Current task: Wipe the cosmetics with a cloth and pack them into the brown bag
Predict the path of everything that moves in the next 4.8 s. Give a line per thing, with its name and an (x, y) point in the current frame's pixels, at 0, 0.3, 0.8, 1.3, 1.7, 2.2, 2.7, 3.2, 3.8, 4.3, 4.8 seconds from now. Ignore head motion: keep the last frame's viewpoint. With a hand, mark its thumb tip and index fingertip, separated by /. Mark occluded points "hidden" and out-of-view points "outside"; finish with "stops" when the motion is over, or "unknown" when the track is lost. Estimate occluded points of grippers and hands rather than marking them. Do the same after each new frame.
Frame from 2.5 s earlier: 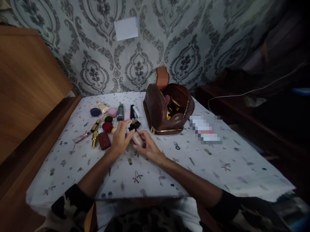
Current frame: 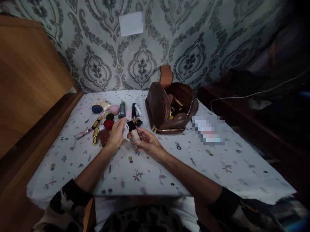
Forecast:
beige foundation bottle with black cap: (134, 134) (140, 126) (139, 130) (146, 125) (142, 134) (146, 125) (141, 136) (145, 127) (145, 128) (145, 135) (152, 128)
white cloth: (125, 130) (136, 135) (137, 130) (143, 137) (135, 130) (146, 141) (132, 128) (145, 142) (143, 139) (135, 130) (145, 140)
left hand: (127, 118)/(131, 124) (134, 125)/(137, 122) (134, 130)/(139, 125) (141, 137)/(148, 135) (135, 129)/(139, 125) (143, 140)/(152, 139) (132, 126)/(135, 122) (144, 140)/(151, 140) (142, 137)/(147, 135) (134, 127)/(137, 125) (147, 139)/(148, 137)
right hand: (136, 141)/(135, 129) (141, 135)/(139, 126) (142, 133)/(138, 128) (148, 126)/(148, 127) (143, 129)/(140, 132) (148, 126)/(146, 130) (142, 130)/(139, 133) (147, 124)/(146, 128) (146, 126)/(146, 130) (146, 126)/(143, 131) (155, 121)/(148, 125)

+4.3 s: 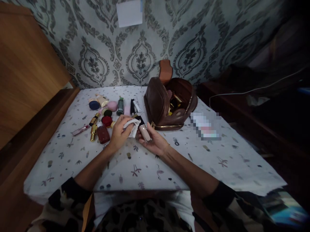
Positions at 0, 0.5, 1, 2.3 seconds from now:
beige foundation bottle with black cap: (143, 131) (151, 124) (148, 124) (141, 133)
white cloth: (133, 126) (143, 137) (141, 135) (127, 126)
left hand: (132, 123)/(135, 121) (145, 135)/(147, 133) (144, 136)/(143, 131) (128, 119)/(130, 119)
right hand: (144, 122)/(141, 127) (153, 117)/(146, 121) (150, 118)/(144, 122) (141, 126)/(138, 130)

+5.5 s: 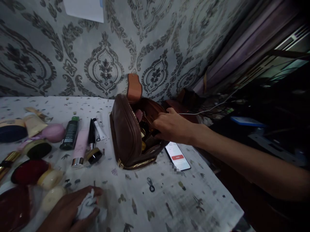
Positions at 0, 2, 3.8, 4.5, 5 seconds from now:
white cloth: (88, 206) (95, 152) hidden hidden hidden
left hand: (90, 209)/(97, 194) (113, 155)/(113, 135) (141, 142)/(142, 143) (151, 176)/(156, 159) (142, 181)/(155, 158)
right hand: (157, 135)/(157, 131) (154, 134)/(149, 134) (158, 134)/(158, 133) (170, 140)/(165, 142) (159, 141)/(164, 142)

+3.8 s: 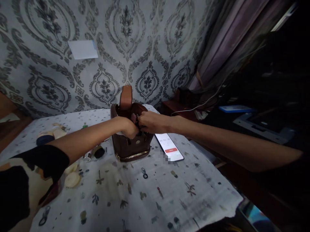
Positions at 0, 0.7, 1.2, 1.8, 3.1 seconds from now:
left hand: (132, 138)/(134, 139) (137, 159)/(143, 148) (132, 165)/(143, 149) (129, 172)/(131, 147) (103, 182)/(106, 182)
right hand: (142, 129)/(144, 129) (151, 132)/(148, 135) (143, 134)/(148, 135) (149, 134)/(147, 136) (96, 143)/(95, 139)

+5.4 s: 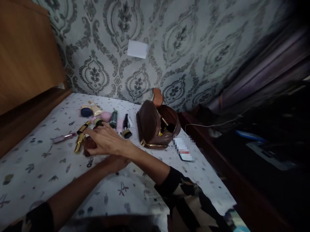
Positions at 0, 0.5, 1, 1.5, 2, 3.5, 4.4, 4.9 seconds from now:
white cloth: hidden hidden hidden (128, 157) (135, 152) (129, 158) (132, 161) (126, 155)
dark red bottle with white cap: (89, 145) (89, 142) (102, 130) (138, 144) (137, 160) (135, 156) (139, 146) (138, 148)
right hand: (89, 150)/(87, 137) (80, 150)/(92, 140) (100, 132)/(102, 124) (140, 145)/(135, 140) (135, 156)/(133, 149) (134, 169)/(126, 158) (132, 155)/(137, 141) (141, 148)/(142, 141)

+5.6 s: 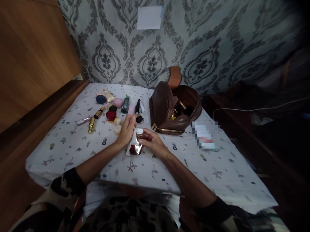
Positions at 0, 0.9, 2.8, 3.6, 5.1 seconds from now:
dark red bottle with white cap: (136, 144) (147, 132) (150, 132) (208, 94) (186, 113)
left hand: (135, 115)/(137, 120) (142, 120)/(143, 127) unknown
right hand: (138, 141)/(136, 131) (151, 126)/(148, 125) (162, 136)/(159, 128) (225, 90)/(227, 81) (186, 107)/(182, 107)

